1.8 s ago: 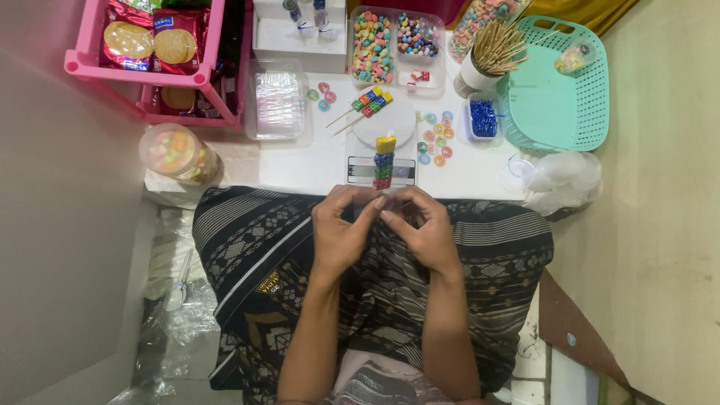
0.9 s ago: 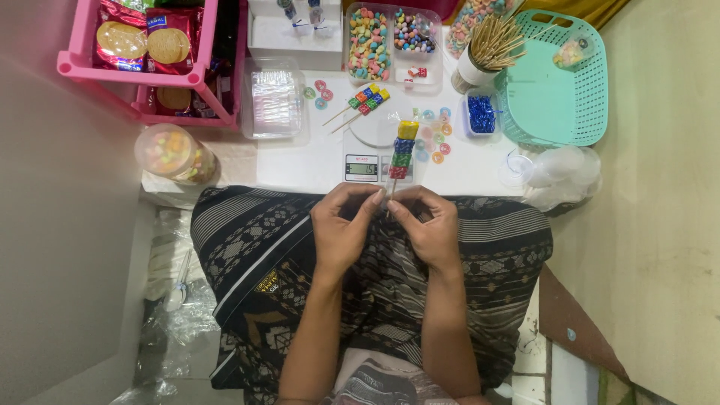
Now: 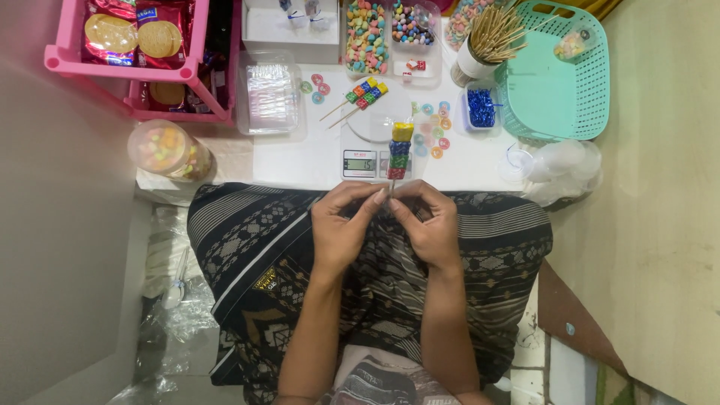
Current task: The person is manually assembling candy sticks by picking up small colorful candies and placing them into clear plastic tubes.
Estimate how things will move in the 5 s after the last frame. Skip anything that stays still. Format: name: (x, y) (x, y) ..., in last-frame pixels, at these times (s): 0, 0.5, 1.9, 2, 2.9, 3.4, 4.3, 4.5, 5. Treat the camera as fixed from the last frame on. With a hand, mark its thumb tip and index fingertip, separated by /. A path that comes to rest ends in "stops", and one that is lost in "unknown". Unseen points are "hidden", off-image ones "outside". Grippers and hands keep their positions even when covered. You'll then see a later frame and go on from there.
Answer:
colorful candy skewer in clear plastic sleeve: (399, 154) (391, 159) (365, 158) (365, 158) (390, 153) (378, 154) (429, 167) (428, 165) (435, 187)
left hand: (387, 192)/(386, 185) (390, 196)/(385, 185) (384, 192)/(377, 185) (388, 192)/(379, 185) (393, 193)/(389, 184) (398, 193)/(399, 189) (409, 206)/(414, 201) (408, 205)/(416, 201) (404, 209)/(413, 216)
right hand: (385, 200)/(385, 200) (386, 201)/(384, 200) (378, 207)/(385, 194) (383, 205)/(387, 194) (395, 205)/(404, 193) (396, 202)/(399, 192) (418, 196)/(414, 202) (418, 197)/(410, 194) (412, 215)/(408, 201)

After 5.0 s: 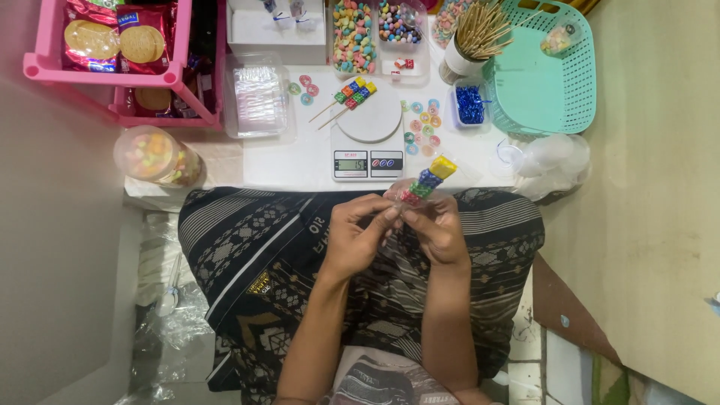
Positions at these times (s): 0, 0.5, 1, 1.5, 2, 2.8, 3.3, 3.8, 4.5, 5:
colorful candy skewer in clear plastic sleeve: (425, 183) (385, 161) (395, 165) (390, 158) (373, 169) (355, 159) (365, 159) (379, 162) (403, 168) (404, 165)
left hand: (395, 206)/(404, 212) (387, 192)/(390, 192) (393, 195)/(394, 192) (393, 198)/(398, 192) (390, 201)/(396, 208) (375, 188)/(385, 204) (382, 193)/(384, 209) (385, 196)/(388, 214) (392, 197)/(401, 207) (392, 197)/(404, 206)
right hand: (403, 211)/(399, 198) (381, 206)/(376, 197) (388, 208)/(389, 205) (391, 203)/(395, 210) (386, 208)/(387, 218) (371, 198)/(365, 203) (379, 202)/(383, 203) (388, 203)/(384, 202) (398, 195)/(400, 195) (403, 195)/(397, 200)

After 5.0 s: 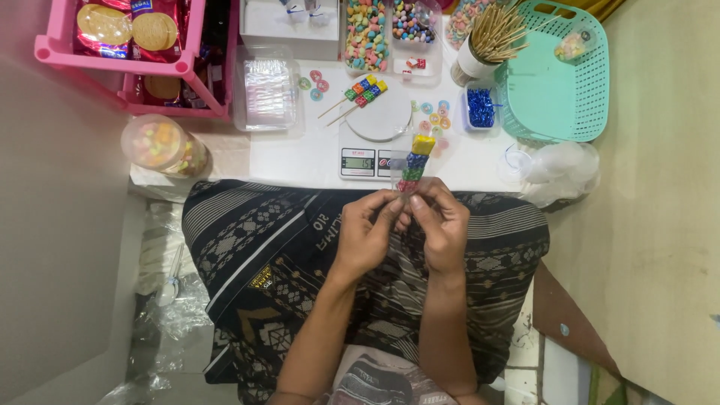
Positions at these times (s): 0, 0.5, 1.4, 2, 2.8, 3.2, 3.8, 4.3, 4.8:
colorful candy skewer in clear plastic sleeve: (415, 165) (415, 175) (426, 172) (431, 181) (441, 187) (445, 191) (455, 164) (438, 163) (443, 167)
left hand: (401, 197)/(412, 207) (401, 199)/(410, 215) (403, 202)/(411, 208) (407, 210)/(409, 214) (403, 199)/(403, 204) (403, 203)/(405, 206) (408, 195)/(415, 186) (401, 190)/(403, 189) (408, 195)/(410, 192)
right hand: (413, 196)/(406, 201) (405, 201)/(402, 202) (413, 204)/(411, 201) (410, 205)/(406, 199) (410, 199)/(409, 198) (403, 206)/(409, 201) (417, 191)/(419, 184) (405, 187)/(408, 185) (412, 189)/(417, 184)

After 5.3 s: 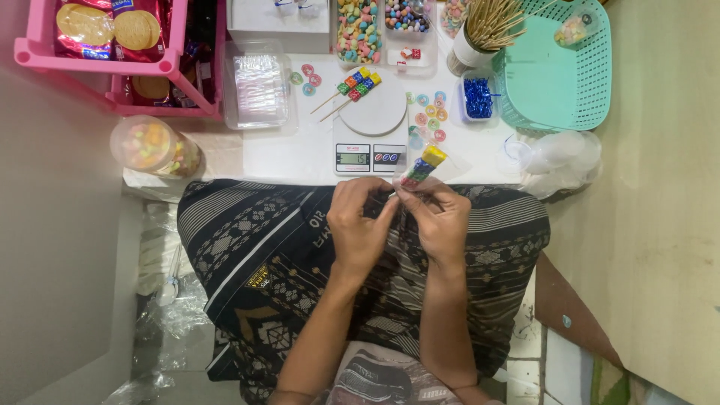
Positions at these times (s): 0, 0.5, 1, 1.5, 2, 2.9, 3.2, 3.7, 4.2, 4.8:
colorful candy skewer in clear plastic sleeve: (421, 171) (400, 165) (374, 149) (297, 136) (291, 140) (309, 141) (314, 139) (309, 138) (352, 137) (387, 137)
blue twist tie: hidden hidden hidden hidden hidden hidden hidden (496, 73) (404, 144) hidden
left hand: (396, 196)/(388, 186) (391, 199)/(386, 195) (385, 192)/(377, 198) (324, 174)/(317, 181) (331, 173)/(315, 185) (345, 173)/(331, 185) (349, 175)/(334, 185) (346, 174)/(333, 184) (364, 180)/(354, 185) (376, 188)/(366, 184)
right hand: (394, 192)/(400, 189) (388, 193)/(392, 190) (408, 178)/(399, 179) (391, 181)/(385, 179) (418, 170)/(415, 162) (473, 86)/(474, 86) (477, 85)/(480, 85) (494, 70)/(496, 66) (403, 147)/(406, 139) (375, 185)/(371, 179)

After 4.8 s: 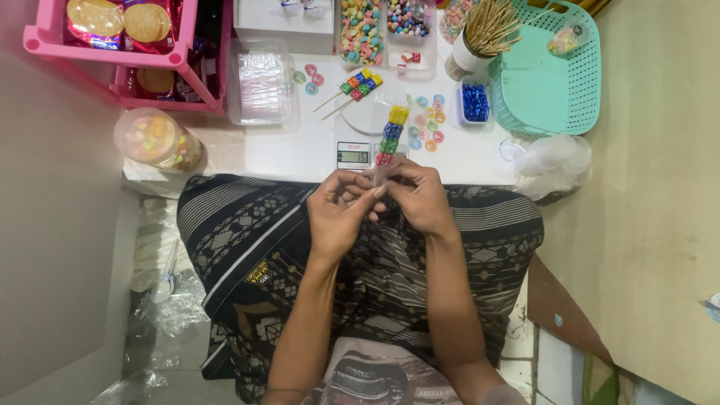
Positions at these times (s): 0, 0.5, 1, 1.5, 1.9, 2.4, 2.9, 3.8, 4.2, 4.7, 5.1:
colorful candy skewer in clear plastic sleeve: (389, 139) (398, 143) (400, 143) (391, 138) (406, 145) (445, 238) (448, 180) (427, 155) (438, 158) (431, 144) (440, 146)
blue twist tie: hidden hidden hidden (382, 185) (383, 183) (409, 212) (401, 192) (387, 184) (395, 183) (397, 190) (404, 198)
left hand: (378, 189)/(369, 185) (381, 190)/(366, 177) (378, 190)/(373, 184) (370, 182)/(366, 176) (374, 183)/(373, 176) (392, 216)/(403, 213) (391, 186)/(398, 183) (380, 178)/(383, 179) (386, 182)/(391, 183) (389, 189)/(396, 185) (399, 191)/(405, 190)
right hand: (377, 186)/(374, 180) (384, 181)/(393, 158) (383, 185)/(391, 169) (390, 189)/(390, 185) (390, 184)/(390, 184) (411, 205)/(412, 205) (411, 203)/(412, 184) (387, 189)/(389, 187) (394, 186)/(399, 188) (405, 179)/(402, 181) (413, 183)/(412, 181)

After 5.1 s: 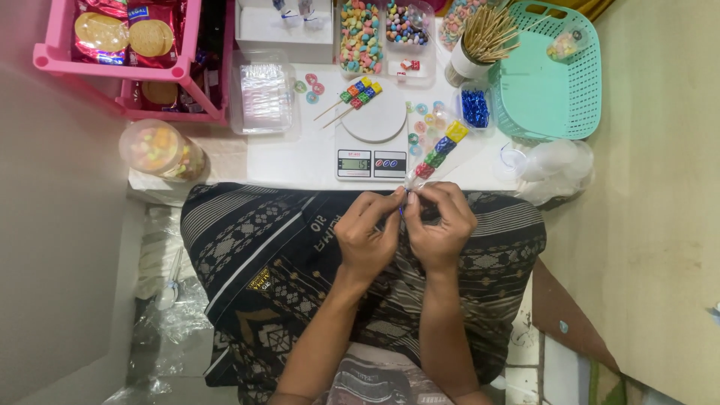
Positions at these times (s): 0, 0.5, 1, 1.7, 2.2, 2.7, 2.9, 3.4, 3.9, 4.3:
colorful candy skewer in clear plastic sleeve: (439, 153) (429, 146) (427, 146) (435, 148) (435, 152) (448, 162) (447, 162) (435, 166) (437, 191) (442, 159)
left hand: (399, 198)/(404, 197) (394, 197)/(394, 196) (392, 195)/(393, 196) (399, 198)/(398, 195) (398, 202)/(394, 195) (400, 204)/(400, 203) (400, 204)/(400, 201) (399, 204)/(405, 201) (406, 218)/(412, 210) (409, 207)/(415, 201)
right hand: (413, 189)/(412, 187) (392, 209)/(399, 187) (399, 201)/(406, 186) (413, 197)/(411, 194) (410, 198)/(415, 198) (409, 205)/(410, 193) (411, 204)/(410, 200) (412, 197)/(412, 201) (415, 209)/(416, 209) (425, 195)/(421, 194)

